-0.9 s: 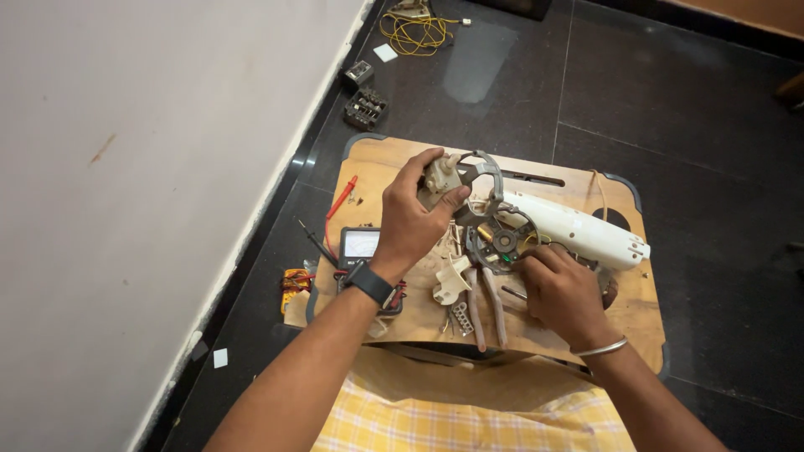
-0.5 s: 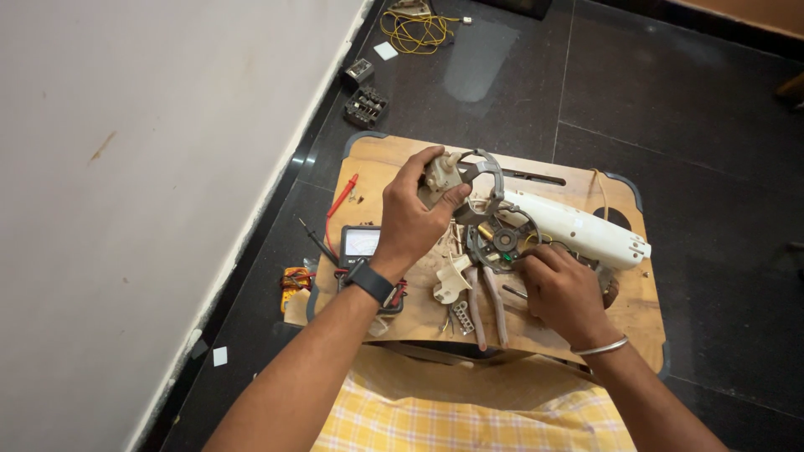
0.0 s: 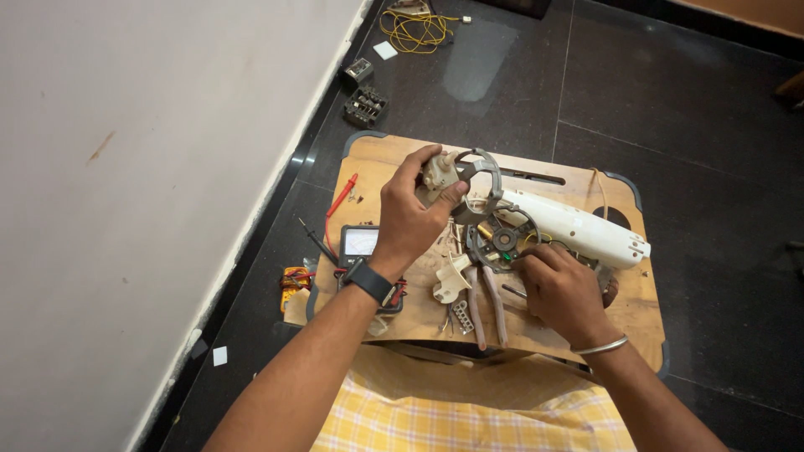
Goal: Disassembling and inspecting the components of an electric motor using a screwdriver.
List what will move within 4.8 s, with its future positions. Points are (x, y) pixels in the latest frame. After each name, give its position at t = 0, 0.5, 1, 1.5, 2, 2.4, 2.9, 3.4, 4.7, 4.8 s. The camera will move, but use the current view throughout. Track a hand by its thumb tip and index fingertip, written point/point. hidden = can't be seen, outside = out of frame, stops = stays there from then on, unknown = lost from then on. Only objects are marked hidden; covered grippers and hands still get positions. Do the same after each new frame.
left hand: (465, 184)/(440, 149) (465, 186)/(441, 152) (465, 186)/(441, 152) (469, 190)/(443, 153) (470, 191)/(445, 150) (471, 199)/(453, 147) stops
right hand: (520, 271)/(518, 267) (521, 272)/(518, 269) (519, 271)/(518, 271) (517, 272)/(516, 271) (518, 272)/(515, 270) (512, 273)/(510, 267) (506, 283)/(504, 257) (547, 247)/(551, 234) (560, 240)/(564, 243) (559, 241)/(566, 241)

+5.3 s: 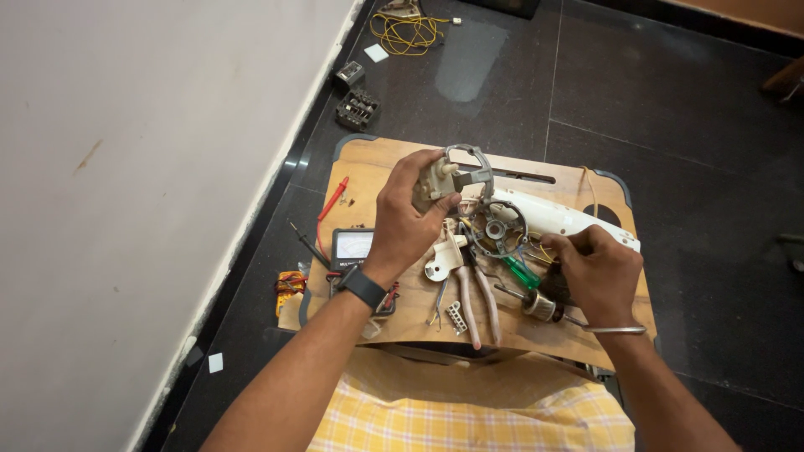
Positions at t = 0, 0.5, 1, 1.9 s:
right hand: (549, 239)/(565, 250) (567, 233)/(566, 226) (550, 238)/(559, 238) (548, 244)/(560, 239)

